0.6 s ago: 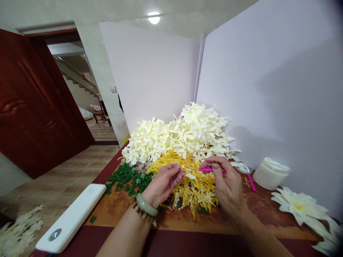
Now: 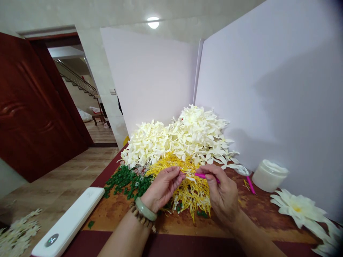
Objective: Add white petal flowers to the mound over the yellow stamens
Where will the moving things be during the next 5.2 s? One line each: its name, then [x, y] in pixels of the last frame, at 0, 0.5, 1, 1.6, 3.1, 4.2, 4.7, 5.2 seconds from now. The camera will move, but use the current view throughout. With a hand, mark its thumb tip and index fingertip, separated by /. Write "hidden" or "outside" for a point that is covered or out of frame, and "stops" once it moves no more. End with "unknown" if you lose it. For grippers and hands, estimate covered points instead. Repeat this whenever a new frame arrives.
pink-handled needle tool: [200, 176] [198, 176] [193, 177] [189, 177] [210, 164] hidden hidden hidden
left hand: [180, 169]/[181, 170] [180, 169]/[179, 168] [180, 169]/[180, 167] [184, 171]/[186, 175] [162, 153]/[162, 150] [176, 167]/[174, 163] [175, 166]/[172, 163] [180, 171]/[177, 166]
right hand: [207, 173]/[199, 170] [198, 178]/[195, 175] [194, 180]/[188, 179] [193, 180]/[189, 181] [204, 163]/[201, 158] [193, 177]/[185, 173] [193, 177]/[184, 174] [189, 177]/[183, 172]

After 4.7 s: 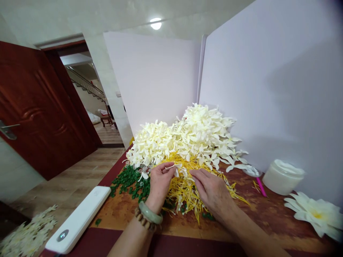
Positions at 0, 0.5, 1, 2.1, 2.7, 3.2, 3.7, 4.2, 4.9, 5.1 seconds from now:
pink-handled needle tool: hidden hidden [191, 180] [207, 176] [207, 179] [203, 182] [198, 182] [197, 186] [194, 185] [194, 185]
white petal piece: [180, 169] [183, 170] [182, 173] [200, 167] [201, 173] [193, 176] [189, 179] [187, 182] stops
white petal piece: [144, 175] [144, 175] [144, 175] [144, 175] [143, 176] [173, 167] [177, 173] [178, 172] stops
left hand: [178, 166]/[175, 164] [183, 171]/[180, 166] [185, 175]/[183, 166] [187, 178]/[186, 165] [141, 181]/[142, 171] [173, 164]/[175, 163] [179, 171]/[177, 166] stops
right hand: [196, 178]/[188, 174] [193, 178]/[187, 173] [191, 181]/[186, 167] [202, 167]/[197, 161] [194, 173]/[194, 170] [194, 179]/[187, 173] [193, 180]/[184, 175] [192, 184]/[185, 173] [191, 184]/[187, 183] [191, 185]/[187, 184]

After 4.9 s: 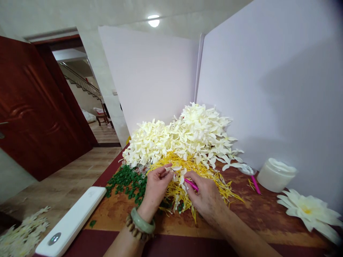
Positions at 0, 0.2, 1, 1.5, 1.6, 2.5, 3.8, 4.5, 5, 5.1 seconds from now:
pink-handled needle tool: [191, 184] [191, 184] [190, 185] [189, 184] [189, 185] [178, 169] [198, 168] [195, 173] [189, 180] [189, 179]
white petal piece: [183, 179] [183, 179] [182, 180] [182, 182] [182, 182] [176, 173] [192, 166] [187, 171] [182, 176] [182, 176]
white petal piece: [176, 170] [177, 170] [183, 174] [183, 175] [183, 174] [173, 168] hidden hidden hidden hidden
white petal piece: hidden hidden hidden hidden hidden [185, 188] [182, 180] [164, 169] [166, 169] [167, 169]
left hand: [176, 172]/[174, 164] [177, 172]/[175, 165] [183, 178]/[184, 171] [184, 180]/[187, 172] [184, 181]/[188, 172] [172, 174]/[175, 167] [175, 178]/[174, 170] [163, 168]/[160, 171] [165, 169]/[161, 171] [167, 170]/[163, 171]
right hand: [188, 183]/[184, 182] [188, 183]/[184, 183] [188, 183]/[186, 180] [188, 183]/[186, 178] [188, 184]/[185, 177] [200, 169]/[193, 164] [199, 169]/[192, 161] [195, 174]/[188, 164] [189, 178]/[183, 170] [189, 178]/[183, 170]

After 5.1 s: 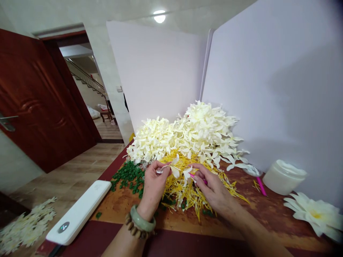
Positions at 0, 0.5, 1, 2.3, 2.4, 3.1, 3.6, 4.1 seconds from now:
pink-handled needle tool: [195, 178] [194, 177] [192, 179] [190, 175] [190, 175] [189, 178] [187, 180] hidden
white petal piece: [173, 167] [174, 167] [181, 170] hidden hidden hidden hidden hidden
left hand: [172, 167]/[168, 169] [173, 168]/[170, 169] [182, 175]/[180, 166] [179, 171]/[177, 168] [177, 169]/[176, 168] [184, 176]/[188, 177] [186, 175]/[192, 173] [189, 178]/[194, 173]
right hand: [195, 176]/[188, 168] [194, 176]/[188, 167] [192, 178]/[186, 165] [193, 176]/[189, 161] [192, 176]/[189, 161] [189, 181]/[186, 166] [186, 180]/[184, 178] [188, 179]/[185, 176]

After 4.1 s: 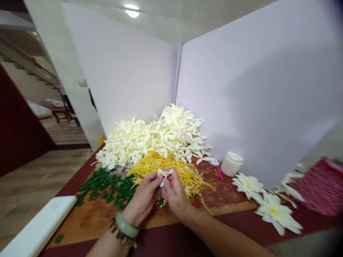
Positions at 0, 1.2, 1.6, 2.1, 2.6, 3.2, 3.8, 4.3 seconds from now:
white petal piece: [164, 174] [167, 167] [167, 167] [159, 178] [153, 187] [152, 188] [152, 188] [155, 182]
small green flower cap: hidden hidden [119, 185] [140, 172] [134, 177] [138, 178] [147, 182] hidden
left hand: [165, 176]/[168, 171] [116, 180]/[115, 179] [121, 185]/[121, 182] [142, 175]/[142, 169] [135, 179]/[136, 173] [139, 181]/[138, 176] [150, 186]/[147, 180] [149, 177]/[153, 175]
right hand: [163, 177]/[161, 175] [170, 170]/[167, 161] [170, 170]/[168, 162] [164, 179]/[158, 175] [158, 187]/[151, 186] [158, 187]/[150, 187] [159, 188]/[150, 184] [161, 184]/[155, 176]

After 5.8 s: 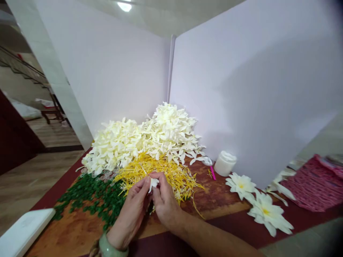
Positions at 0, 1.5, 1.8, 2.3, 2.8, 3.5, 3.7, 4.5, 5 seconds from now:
white petal piece: [154, 183] [187, 148] [175, 157] [155, 175] [157, 173] [159, 170] stops
white petal piece: hidden [159, 154] [147, 162] [137, 161] [144, 164] [152, 163] [154, 163] [155, 167] [157, 166]
left hand: [152, 180]/[157, 181] [164, 154]/[165, 157] [145, 161]/[140, 157] [140, 158]/[140, 158] [146, 159]/[146, 158] [156, 165]/[156, 159] [158, 170]/[158, 158] [156, 163]/[158, 166] [157, 165]/[156, 166]
right hand: [153, 189]/[149, 179] [189, 156]/[187, 142] [179, 163]/[175, 148] [163, 176]/[152, 165] [162, 174]/[152, 165] [161, 172]/[155, 164] [160, 171]/[156, 164] [159, 171]/[159, 166] [159, 171]/[161, 163]

